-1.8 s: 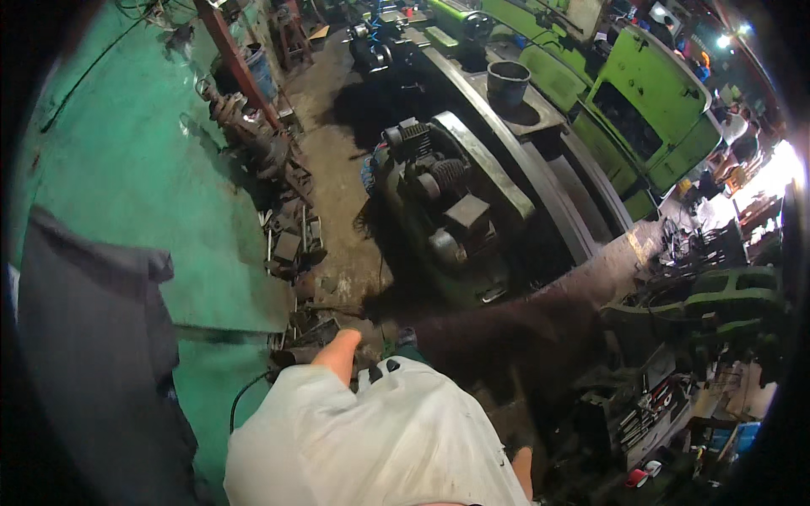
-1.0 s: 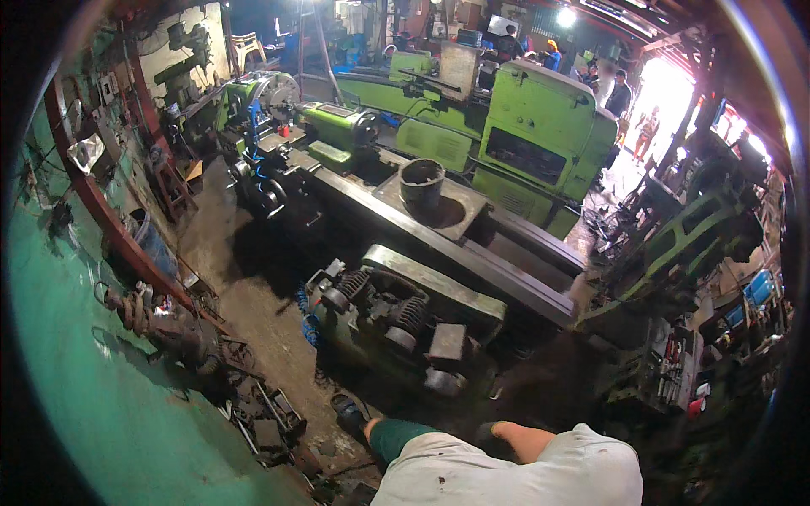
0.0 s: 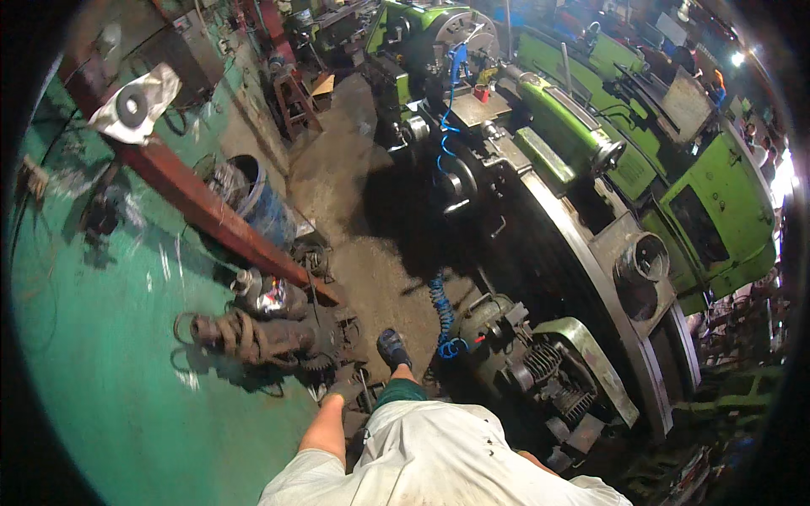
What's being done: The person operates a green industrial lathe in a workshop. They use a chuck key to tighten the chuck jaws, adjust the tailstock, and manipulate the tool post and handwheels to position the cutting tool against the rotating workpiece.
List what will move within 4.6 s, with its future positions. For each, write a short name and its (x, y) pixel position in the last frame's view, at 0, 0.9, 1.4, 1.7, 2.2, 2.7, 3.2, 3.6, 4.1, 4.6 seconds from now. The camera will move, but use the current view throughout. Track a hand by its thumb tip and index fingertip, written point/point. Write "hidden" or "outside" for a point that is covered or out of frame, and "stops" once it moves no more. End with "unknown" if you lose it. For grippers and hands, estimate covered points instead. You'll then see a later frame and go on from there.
tailstock handwheel: (609, 158) (609, 158) (609, 158) (609, 158) (609, 158) (609, 158) (619, 172) (636, 208) (639, 205) (633, 180)
tailstock quill with cutting bit: (513, 76) (513, 76) (513, 76) (513, 76) (513, 76) (513, 76) (513, 76) (517, 96) (524, 97) (525, 85)
left hand: (363, 384)/(349, 379) (341, 266)/(334, 269) (368, 181)/(363, 187) (376, 169)/(374, 175) (378, 137)/(376, 140) (441, 44)/(440, 33) (455, 31)/(449, 14) (452, 30)/(444, 13) (451, 30)/(442, 14) (455, 35)/(444, 24)
right hand: (504, 433)/(506, 431) (467, 332)/(470, 335) (454, 293)/(456, 300) (403, 305)/(410, 312) (375, 299)/(380, 309) (551, 190)/(558, 208) (628, 165)/(645, 183) (638, 201)/(651, 209) (648, 203)/(655, 219) (638, 187)/(648, 208)

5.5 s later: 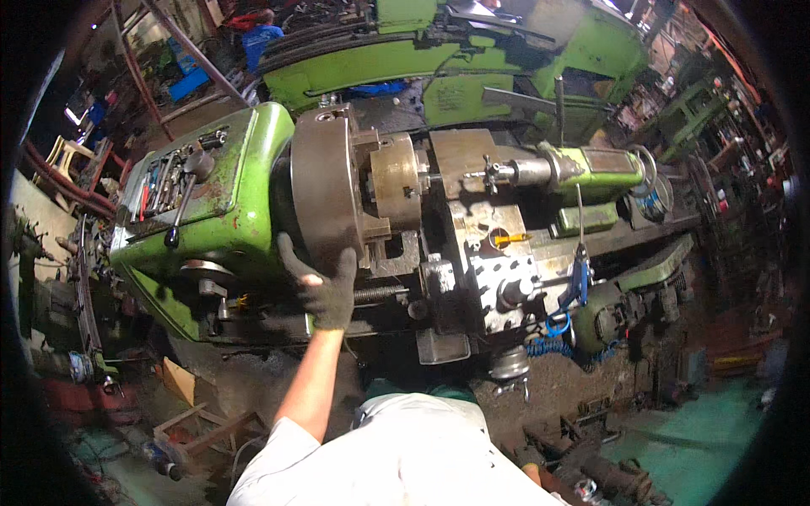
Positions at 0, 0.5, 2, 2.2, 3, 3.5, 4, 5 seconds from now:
chuck key with long pipe handle: hidden hidden (267, 354) (273, 355) (365, 353) (504, 330) (481, 201) (428, 156)
left hand: (353, 254)/(284, 238) (342, 217)/(267, 207) (289, 343)/(294, 338) (283, 336)/(285, 329) (346, 384)/(344, 350) (385, 173)/(350, 129) (352, 163)/(298, 126) (369, 223)/(305, 187)
right hand: (513, 452)/(519, 449) (519, 415)/(523, 410) (519, 431)/(523, 424) (565, 418)/(570, 409) (494, 332)/(507, 256) (538, 328)/(546, 310) (521, 219)/(531, 201) (472, 172)/(484, 164)

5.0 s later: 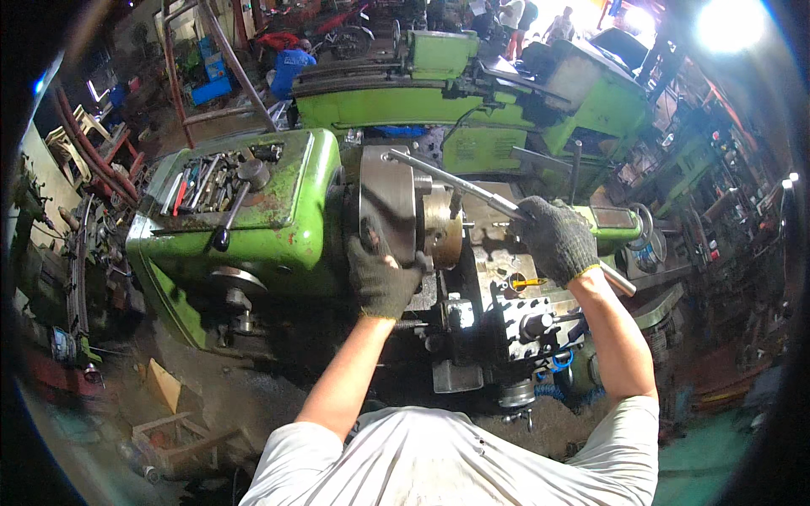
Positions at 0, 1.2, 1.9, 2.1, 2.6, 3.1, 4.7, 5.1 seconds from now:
large round steel lathe chuck: (404, 215) (405, 215) (405, 232) stops
chuck key with long pipe handle: (509, 209) (491, 187) (468, 171) (472, 169) (469, 168) (449, 157) (480, 199) (443, 139)
left hand: (416, 257)/(366, 217) (419, 235)/(377, 189) (444, 175)/(423, 168) (444, 175)/(416, 170) (424, 173)/(399, 174) (418, 186)/(404, 179) (453, 169)/(450, 155) (439, 155)/(431, 149)
right hand: (519, 222)/(527, 216) (497, 200)/(505, 194) (514, 187)/(510, 166) (556, 189)/(560, 169) (558, 171)/(558, 163) (521, 102)/(511, 88) (453, 238)/(459, 227) (474, 225)/(480, 227)

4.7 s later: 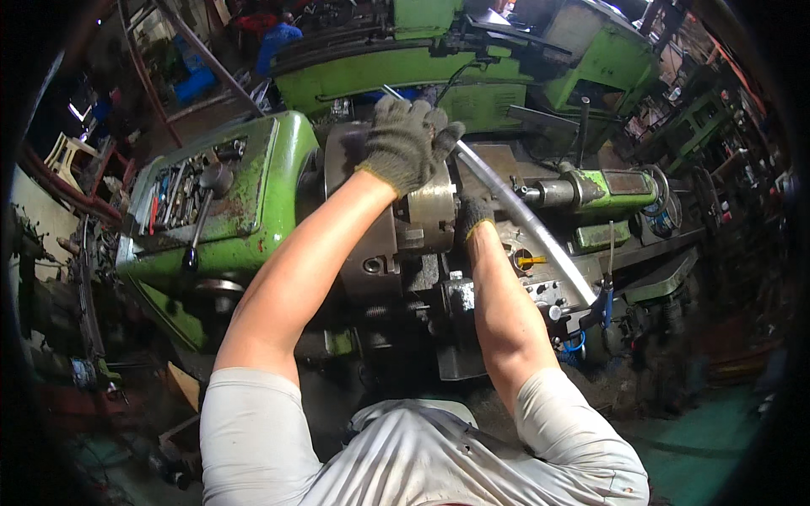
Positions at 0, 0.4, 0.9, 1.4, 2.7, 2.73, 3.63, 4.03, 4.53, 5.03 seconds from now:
chuck key with long pipe handle: (483, 175) (435, 104) (437, 101) (432, 101) hidden hidden (403, 129) (411, 136) (415, 98) (424, 101)
small hollow metal workpiece: (467, 204) (477, 201) (462, 290) (421, 340) (381, 387) (380, 387) (369, 382) (405, 368) (468, 293) (491, 228)
left hand: (449, 140)/(444, 123) (431, 124)/(423, 117) (436, 117)/(430, 104) (432, 122)/(424, 110) (399, 105)/(391, 103) (400, 105)/(393, 103) (418, 109)/(407, 98) (407, 111)/(397, 100) (420, 117)/(409, 105) (444, 135)/(452, 95)
right hand: (460, 210)/(466, 197) (481, 195)/(489, 197) (462, 302)/(470, 290) (405, 354)/(413, 331) (396, 384)/(386, 370) (396, 384)/(386, 370) (393, 383)/(395, 364) (416, 380)/(411, 363) (465, 299)/(468, 277) (495, 230)/(505, 220)

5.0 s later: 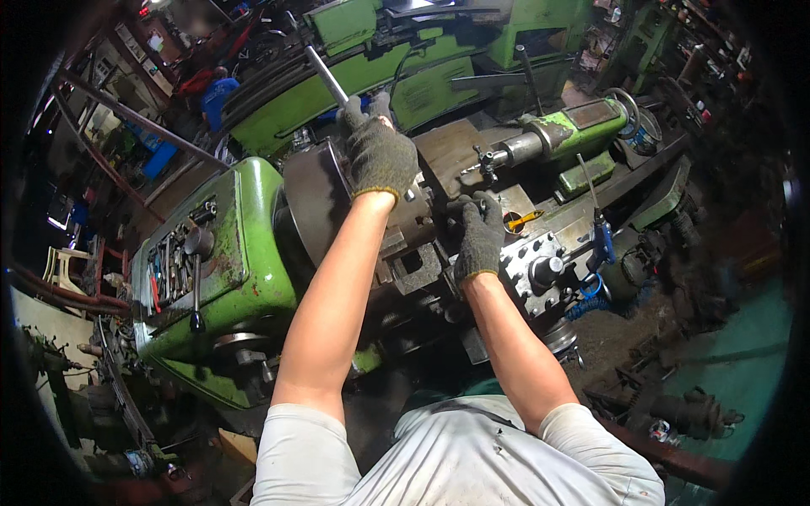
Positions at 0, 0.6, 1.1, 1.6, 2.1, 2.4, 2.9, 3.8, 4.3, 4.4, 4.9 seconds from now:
chuck key with long pipe handle: (352, 111) (354, 136) (360, 130) (354, 132) (357, 136) (356, 136) (350, 142) (411, 116) stops
small hollow metal workpiece: (456, 206) (439, 192) (435, 195) (425, 192) (434, 193) stops
left hand: (382, 134)/(375, 95) (367, 141)/(366, 104) (387, 129)/(379, 121) (395, 131)/(384, 147) (395, 140)/(391, 143) (395, 142)/(390, 143) (373, 156)/(364, 135) (370, 144)/(361, 136) (371, 139)/(362, 135) (373, 137)/(364, 134) (368, 142)/(358, 135)
right hand: (466, 206)/(473, 192) (452, 181)/(453, 180) (449, 186)/(451, 182) (432, 188)/(433, 182) (447, 189)/(447, 182) (444, 187)/(444, 184) (440, 191)/(438, 182) (439, 191)/(438, 180) (440, 186)/(440, 183) (442, 186)/(442, 184) (449, 191)/(451, 185)

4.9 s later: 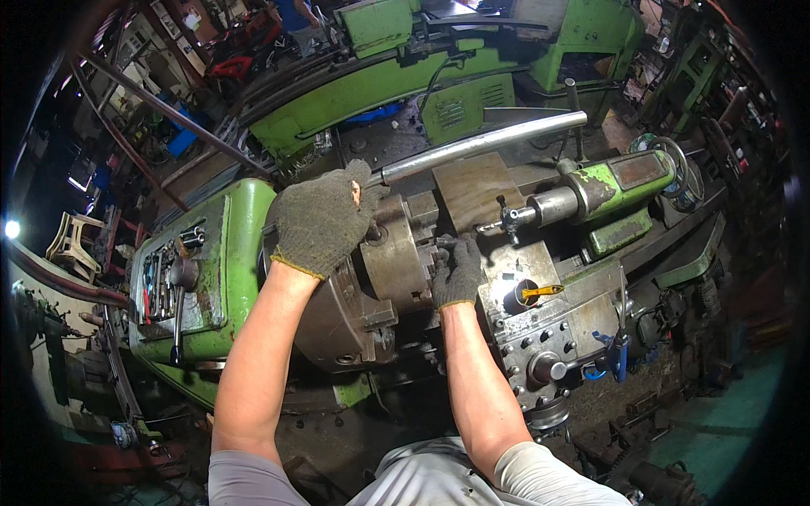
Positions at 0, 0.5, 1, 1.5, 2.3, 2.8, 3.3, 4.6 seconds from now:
chuck key with long pipe handle: (419, 163) (428, 170) (441, 205) (398, 251) (320, 189) (294, 207) (307, 204) (307, 204)
small hollow metal workpiece: (444, 240) (444, 238) (436, 239) (433, 239) (434, 240) (439, 246) (439, 246) (428, 249)
tailstock quill with cutting bit: (542, 210) (542, 210) (542, 210) (542, 210) (542, 210) (542, 210) (542, 210) (504, 226)
left hand: (364, 194)/(354, 182) (374, 194)/(369, 183) (377, 197)/(372, 193) (365, 175)/(364, 133) (390, 179)/(381, 154) (386, 187)/(372, 180) (419, 237)/(398, 196) (443, 245)/(444, 231)
right hand: (463, 242)/(467, 233) (448, 240)/(456, 227) (441, 239)/(443, 229) (441, 235)/(445, 226) (449, 239)/(450, 231) (483, 302)/(485, 278) (704, 233)/(703, 216) (696, 163)/(691, 159)

